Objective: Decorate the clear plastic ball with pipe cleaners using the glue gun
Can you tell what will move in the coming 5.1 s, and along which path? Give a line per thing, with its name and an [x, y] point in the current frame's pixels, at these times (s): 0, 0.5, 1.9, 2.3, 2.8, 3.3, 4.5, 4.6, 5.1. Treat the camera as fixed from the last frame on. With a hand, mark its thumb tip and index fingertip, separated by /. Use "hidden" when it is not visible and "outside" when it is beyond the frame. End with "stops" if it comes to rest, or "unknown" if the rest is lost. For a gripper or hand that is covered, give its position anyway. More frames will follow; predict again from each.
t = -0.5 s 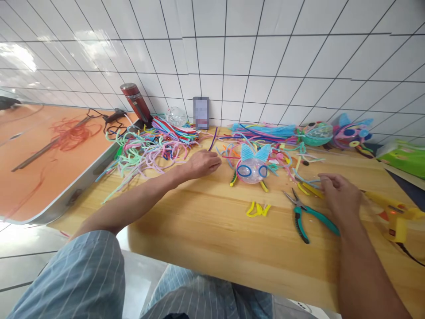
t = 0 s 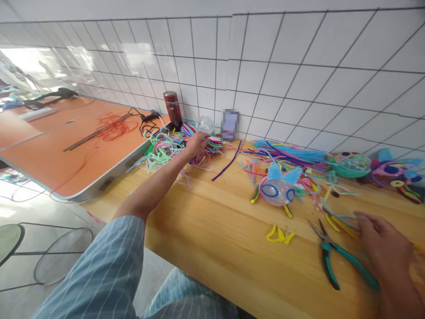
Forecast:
left hand: [207, 140]/[210, 140] [208, 149]/[212, 145] stops
right hand: [358, 218]/[356, 216] [369, 220]/[369, 220] [335, 209]/[330, 206] [331, 210]/[324, 206] [329, 210]/[322, 205] [328, 209]/[322, 208] [329, 209]/[324, 207] [335, 210]/[330, 207] [361, 211]/[356, 210]

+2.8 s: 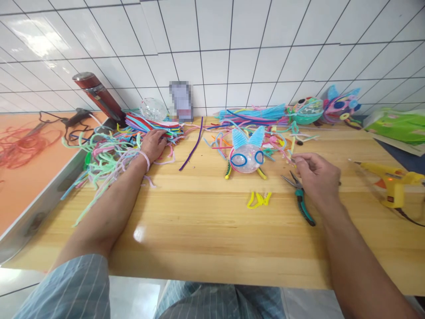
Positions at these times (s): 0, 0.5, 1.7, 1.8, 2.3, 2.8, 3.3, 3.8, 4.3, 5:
right hand: [295, 159]/[290, 158] [294, 159]/[290, 160] [295, 159]/[291, 158] [300, 158]/[296, 156] [321, 151]/[317, 152] [329, 146]/[328, 152] [353, 134]/[352, 139] [340, 148]/[339, 153] [327, 154]/[324, 157] [308, 129]/[303, 129]

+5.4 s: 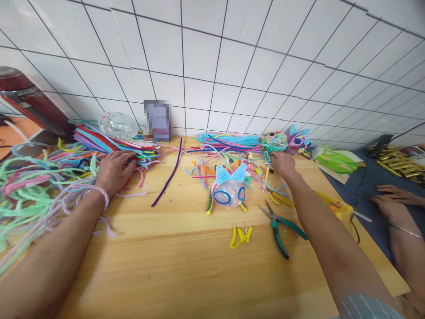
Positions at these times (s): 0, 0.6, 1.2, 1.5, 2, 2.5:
right hand: [271, 156]/[268, 156] [279, 161]/[276, 162] [285, 159]/[279, 156] [290, 175]/[286, 171] [278, 193]/[275, 189] [282, 193]/[277, 189]

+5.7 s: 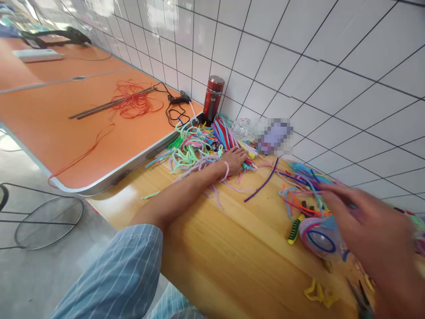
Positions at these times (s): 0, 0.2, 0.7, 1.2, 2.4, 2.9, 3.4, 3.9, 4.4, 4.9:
light pink pipe cleaner: hidden hidden [247, 145] [246, 146] [299, 229] [348, 294] outside outside [332, 301] [339, 308]
left hand: [241, 166]/[245, 160] [242, 165]/[245, 159] [243, 167]/[247, 157] [244, 165]/[246, 158] [243, 157]/[250, 153] [304, 281]/[298, 261] outside [321, 315]/[302, 316] [302, 279]/[290, 284] [295, 272]/[283, 274]

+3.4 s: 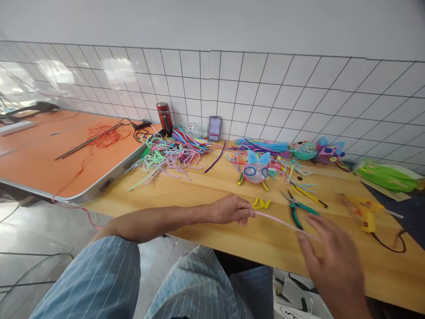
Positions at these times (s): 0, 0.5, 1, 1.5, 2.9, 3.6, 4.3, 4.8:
light pink pipe cleaner: [282, 222] [266, 210] [267, 203] [271, 205] [278, 222] stops
left hand: [255, 216]/[249, 223] [254, 207]/[248, 216] [246, 198]/[243, 206] [244, 198]/[240, 205] [244, 176]/[245, 167] [250, 178]/[249, 168] [255, 192]/[250, 168] [258, 194]/[256, 169]
right hand: [299, 231]/[301, 216] [272, 210]/[266, 215] [268, 201]/[265, 204] [258, 195]/[258, 203] [254, 181]/[263, 168] unknown

